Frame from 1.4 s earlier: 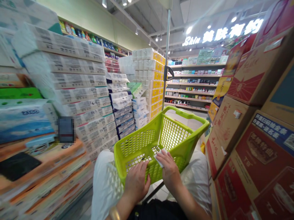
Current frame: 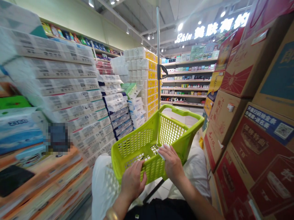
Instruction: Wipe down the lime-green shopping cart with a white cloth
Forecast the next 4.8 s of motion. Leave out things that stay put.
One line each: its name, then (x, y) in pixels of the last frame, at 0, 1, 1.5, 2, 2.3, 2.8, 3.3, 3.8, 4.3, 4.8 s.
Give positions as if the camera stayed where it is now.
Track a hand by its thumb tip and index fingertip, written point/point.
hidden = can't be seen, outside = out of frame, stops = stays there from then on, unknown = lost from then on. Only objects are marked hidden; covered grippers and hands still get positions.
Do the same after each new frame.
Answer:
white cloth: (162, 151) (171, 145) (169, 145) (164, 149) (170, 145) (168, 145) (165, 147) (165, 147) (166, 143) (165, 140)
left hand: (143, 171)/(145, 162) (151, 169)/(154, 154) (148, 168)/(152, 155) (147, 168)/(152, 155) (147, 168)/(151, 154) (147, 168)/(151, 155) (147, 168)/(151, 155) (146, 167)/(151, 154) (144, 162)/(149, 149) (145, 156)/(150, 144)
right hand: (166, 158)/(155, 152) (174, 152)/(164, 145) (173, 152)/(162, 146) (172, 153)/(161, 147) (174, 152)/(163, 145) (173, 152)/(163, 145) (171, 152)/(161, 147) (170, 151)/(160, 145) (171, 147)/(162, 142) (171, 145)/(162, 139)

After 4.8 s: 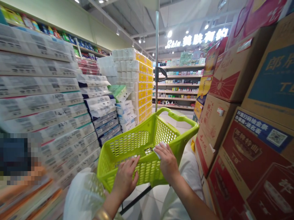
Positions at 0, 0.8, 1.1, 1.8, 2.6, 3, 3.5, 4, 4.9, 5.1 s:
lime-green shopping cart: (143, 149) (144, 147) (143, 146) (140, 148) (138, 149) (139, 150) (139, 150) (139, 150) (138, 140) (139, 136)
white cloth: (158, 150) (161, 147) (169, 142) (156, 148) (165, 147) (167, 149) (173, 147) (182, 144) (166, 139) (168, 134)
left hand: (135, 171)/(141, 156) (134, 168)/(141, 154) (132, 167)/(139, 154) (149, 163)/(151, 148) (141, 163)/(145, 155) (139, 164)/(142, 157) (139, 163)/(142, 157) (139, 164)/(142, 157) (136, 155)/(139, 150) (137, 149)/(138, 147)
right hand: (165, 155)/(155, 149) (168, 152)/(157, 146) (173, 150)/(163, 143) (161, 153)/(152, 148) (173, 153)/(161, 146) (175, 154)/(163, 147) (179, 154)/(167, 146) (183, 152)/(172, 143) (171, 142)/(161, 137) (173, 139)/(163, 134)

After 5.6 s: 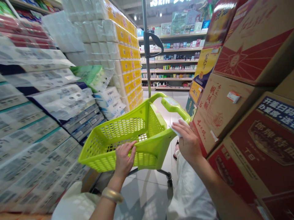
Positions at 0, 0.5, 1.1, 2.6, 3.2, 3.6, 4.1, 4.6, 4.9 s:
lime-green shopping cart: (133, 134) (133, 128) (127, 131) (122, 155) (119, 168) (119, 190) (115, 214) (118, 216) (120, 210)
white cloth: (178, 128) (168, 125) (154, 130) (174, 147) (181, 173) (172, 195) (191, 182) (181, 213) (178, 207)
left hand: (135, 147)/(137, 142) (134, 144)/(136, 140) (132, 146)/(134, 143) (124, 161)/(124, 165) (108, 166)/(111, 170) (158, 195)/(157, 168) outside/(152, 203) outside/(142, 218) outside
right hand: (179, 134)/(167, 129) (172, 130)/(162, 124) (161, 133)/(150, 129) (183, 150)/(168, 145) (187, 180)/(170, 177) (179, 193)/(162, 195) (193, 189)/(178, 191) outside outside

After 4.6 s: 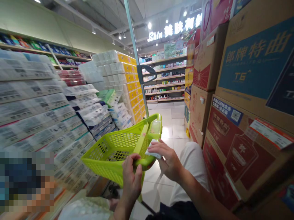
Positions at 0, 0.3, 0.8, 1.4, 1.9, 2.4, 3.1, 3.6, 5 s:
lime-green shopping cart: (127, 150) (128, 149) (134, 145) (140, 142) (139, 143) (137, 143) (136, 144) (136, 144) (134, 144)
white cloth: (153, 149) (152, 147) (144, 156) (158, 144) (154, 151) (158, 144) (156, 145) (155, 144) (143, 137)
left hand: (138, 164)/(139, 159) (130, 163)/(132, 163) (132, 160)/(137, 165) (150, 162)/(148, 150) (152, 164)/(150, 157) (152, 165)/(150, 160) (150, 166)/(146, 162) (150, 166)/(145, 163) (127, 170)/(132, 168)
right hand: (157, 154)/(148, 152) (155, 155)/(145, 153) (150, 158)/(139, 157) (161, 153)/(150, 148) (160, 156)/(148, 151) (162, 151)/(150, 148) (161, 152)/(149, 150) (161, 149)/(149, 147) (150, 138)/(141, 137)

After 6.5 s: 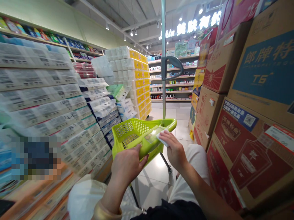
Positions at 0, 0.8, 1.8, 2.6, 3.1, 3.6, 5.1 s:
white cloth: (163, 137) (162, 140) (161, 127) (147, 132) (144, 136) (146, 139) (158, 140)
left hand: (145, 154)/(139, 151) (144, 155)/(138, 152) (144, 156)/(138, 153) (144, 156)/(138, 154) (144, 156)/(138, 154) (144, 156)/(138, 154) (141, 159)/(136, 155)
right hand: (168, 143)/(158, 137) (168, 146)/(159, 140) (164, 131)/(156, 127) (147, 136)/(144, 138) (149, 137)/(141, 138) (154, 139)/(142, 139) (163, 146)/(152, 140)

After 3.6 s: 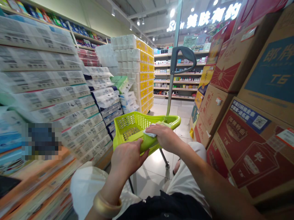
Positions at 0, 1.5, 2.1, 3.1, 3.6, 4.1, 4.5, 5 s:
white cloth: (150, 133) (162, 134) (164, 130) (139, 136) (138, 134) (145, 130) (149, 133) (154, 136)
left hand: (147, 149)/(141, 146) (144, 151)/(139, 147) (143, 151)/(138, 148) (143, 152)/(137, 148) (142, 154)/(136, 151) (140, 155)/(133, 153) (137, 155)/(130, 152) (148, 150)/(144, 129)
right hand: (158, 133)/(146, 132) (166, 140)/(156, 134) (167, 135)/(158, 129) (143, 138)/(137, 137) (144, 136)/(136, 136) (149, 131)/(142, 132) (154, 134)/(143, 133) (161, 142)/(148, 136)

